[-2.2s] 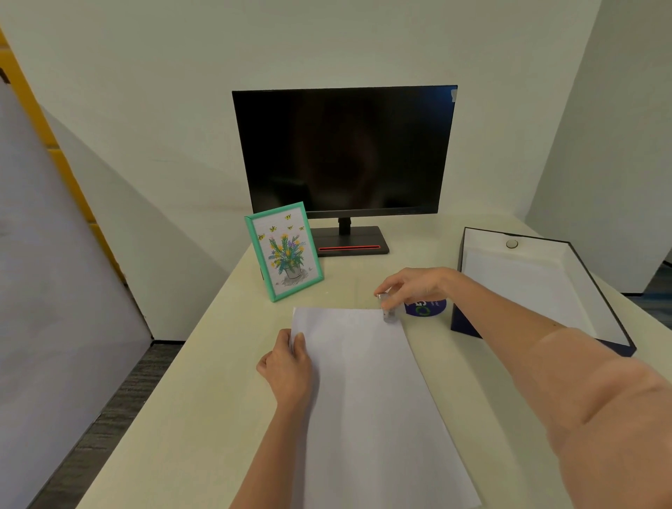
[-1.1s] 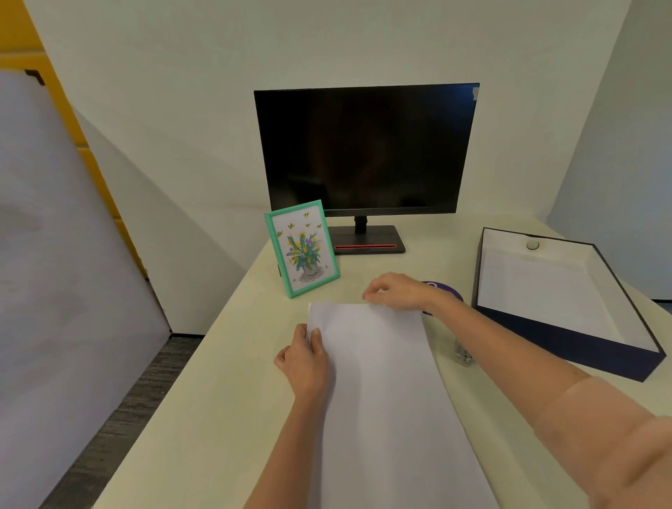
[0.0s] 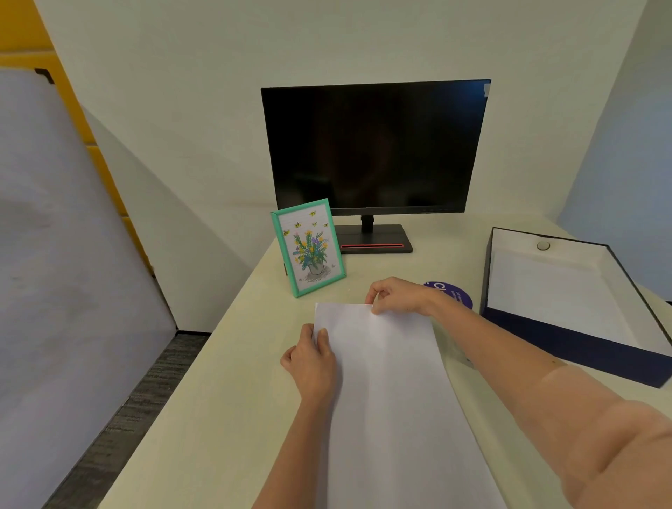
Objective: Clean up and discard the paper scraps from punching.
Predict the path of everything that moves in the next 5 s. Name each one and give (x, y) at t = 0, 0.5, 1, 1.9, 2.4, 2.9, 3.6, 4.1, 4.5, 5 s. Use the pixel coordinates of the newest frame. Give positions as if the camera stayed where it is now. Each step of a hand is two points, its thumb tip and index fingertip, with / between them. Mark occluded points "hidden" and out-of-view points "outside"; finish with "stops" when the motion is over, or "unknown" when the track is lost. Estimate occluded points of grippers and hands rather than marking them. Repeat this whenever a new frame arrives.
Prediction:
stack of white paper: (394, 390) (394, 392) (393, 392) (392, 386) (390, 383) (378, 388) (381, 402) (381, 406) (381, 405) (387, 404)
left hand: (315, 333)/(319, 342) (316, 332)/(321, 342) (317, 332)/(321, 342) (315, 332)/(319, 344) (317, 331)/(319, 346) (306, 288)/(313, 296) (361, 312)/(368, 314) (366, 315)/(370, 319) stops
right hand: (374, 311)/(367, 307) (375, 314)/(368, 311) (375, 314)/(381, 316) (383, 309)/(372, 312) (378, 312)/(377, 308) (374, 311)/(379, 311) (374, 317)/(379, 317) stops

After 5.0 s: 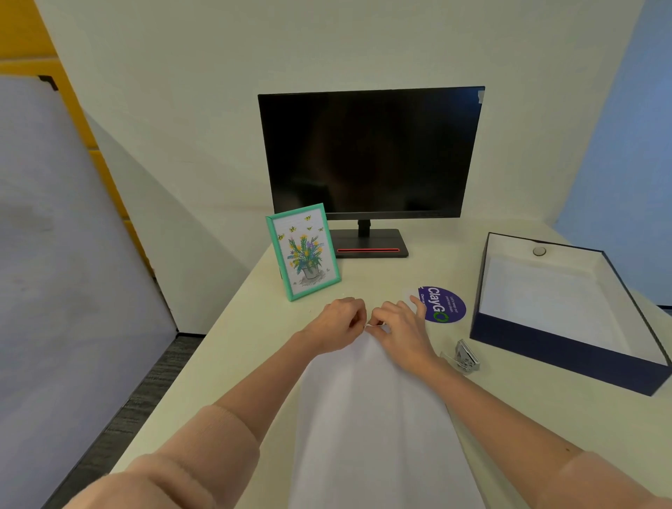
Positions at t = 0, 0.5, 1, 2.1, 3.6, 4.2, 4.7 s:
stack of white paper: (376, 409) (381, 405) (375, 404) (371, 336) (355, 314) (373, 335) (356, 354)
left hand: (358, 318)/(359, 321) (360, 312)/(365, 316) (333, 298)/(327, 306) (306, 260)/(303, 240) (299, 286)/(298, 269) (280, 269)/(256, 266) (269, 319)/(225, 261)
right hand: (367, 321)/(374, 325) (361, 322)/(363, 322) (362, 325)/(372, 327) (425, 283)/(417, 278) (434, 228)/(419, 194) (456, 292)/(449, 276) (454, 307)/(473, 267)

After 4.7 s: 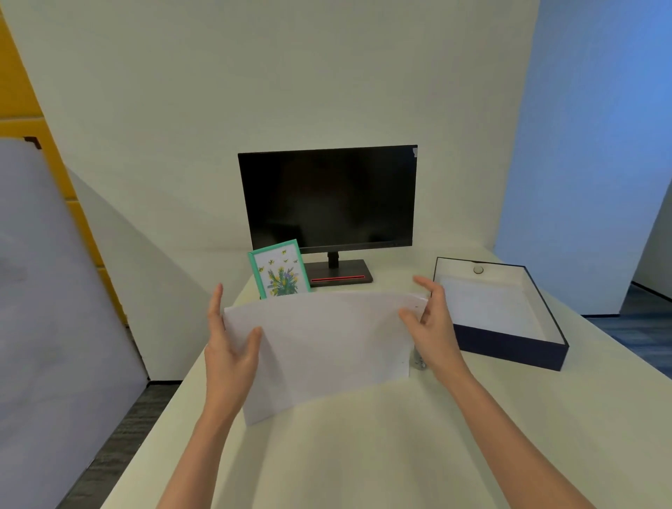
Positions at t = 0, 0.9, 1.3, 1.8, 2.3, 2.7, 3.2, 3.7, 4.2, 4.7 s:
stack of white paper: (330, 348) (337, 346) (313, 301) (331, 323) (326, 325) (418, 281) (482, 299) (480, 307) stops
left hand: (261, 326)/(226, 282) (352, 294)/(333, 253) (294, 255)/(292, 248) (279, 293)/(282, 287) (284, 368)/(285, 366) (379, 317)/(367, 279) (441, 303)/(448, 295) (455, 295)/(450, 294) (324, 338)/(314, 322) (298, 354)/(283, 338)
right hand: (401, 308)/(411, 277) (375, 274)/(361, 273) (376, 244)/(399, 200) (376, 295)/(371, 282) (379, 379)/(372, 362) (472, 332)/(466, 316) (527, 313)/(527, 297) (511, 313)/(518, 309) (393, 338)/(390, 325) (337, 361)/(351, 338)

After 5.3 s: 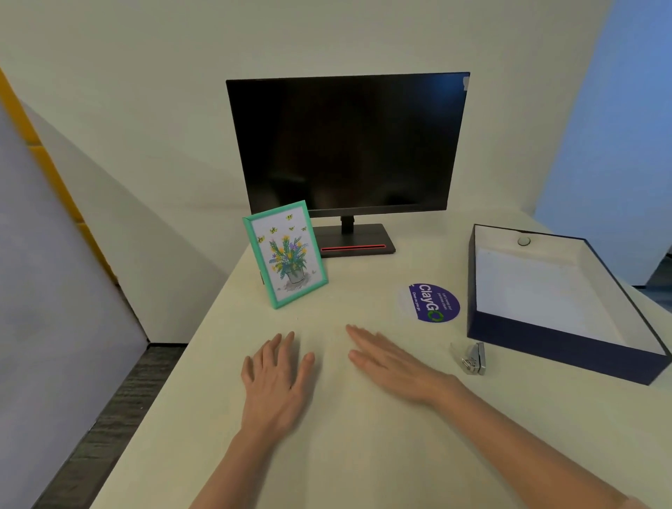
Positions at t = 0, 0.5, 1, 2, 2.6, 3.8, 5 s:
left hand: (306, 357)/(291, 331) (302, 355)/(292, 329) (302, 353)/(294, 330) (349, 350)/(346, 331) (331, 347)/(332, 334) (321, 410)/(303, 376) (338, 359)/(337, 336)
right hand: (352, 355)/(348, 327) (329, 293)/(323, 288) (373, 310)/(369, 293) (380, 352)/(382, 325) (345, 416)/(335, 388) (381, 352)/(363, 335) (360, 359)/(358, 334)

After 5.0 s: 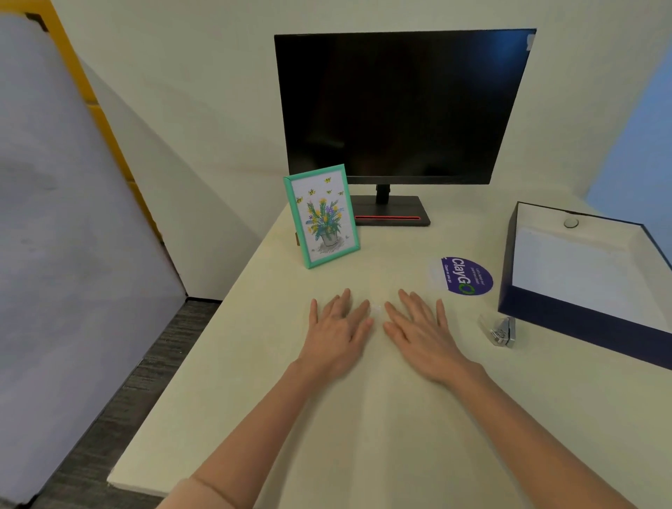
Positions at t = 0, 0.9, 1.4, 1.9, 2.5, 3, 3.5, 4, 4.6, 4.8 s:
white paper scraps: (377, 312) (377, 312) (379, 314) (357, 307) (369, 303) (379, 300) (393, 293) (404, 293) stops
left hand: (368, 318)/(367, 298) (334, 300)/(336, 293) (338, 301)/(336, 295) (334, 299)/(336, 295) (335, 301)/(338, 299) (355, 332)/(352, 320) (369, 318)/(366, 313) (364, 313)/(360, 296) (385, 326)/(359, 287) (387, 309)/(367, 287)
right hand: (388, 320)/(387, 298) (383, 312)/(383, 301) (384, 314)/(385, 314) (371, 313)/(354, 306) (383, 313)/(370, 316) (382, 300)/(378, 294) (392, 295)/(396, 287) (402, 295)/(405, 286) stops

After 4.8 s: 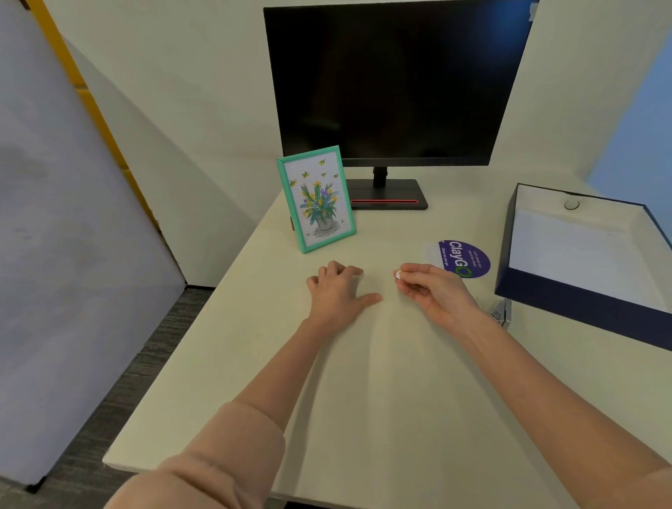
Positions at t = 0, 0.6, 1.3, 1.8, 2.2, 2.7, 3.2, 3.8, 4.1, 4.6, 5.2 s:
white paper scraps: (399, 274) (405, 273) (412, 272) (416, 272) (417, 271) (413, 273) (441, 274) outside outside outside hidden
white paper scraps: (365, 293) (365, 293) hidden hidden hidden hidden (374, 271) outside outside hidden hidden
left hand: (382, 292)/(362, 271) (350, 300)/(354, 307) (364, 301)/(362, 304) (367, 302)/(377, 307) (369, 296)/(376, 299) (369, 296)/(377, 296) (371, 278)/(371, 270) outside outside outside outside
right hand: (399, 277)/(402, 269) (405, 276)/(409, 267) (413, 274)/(416, 266) (417, 273)/(419, 265) (417, 275)/(420, 266) (413, 275)/(417, 268) (441, 279)/(446, 273) outside outside outside outside

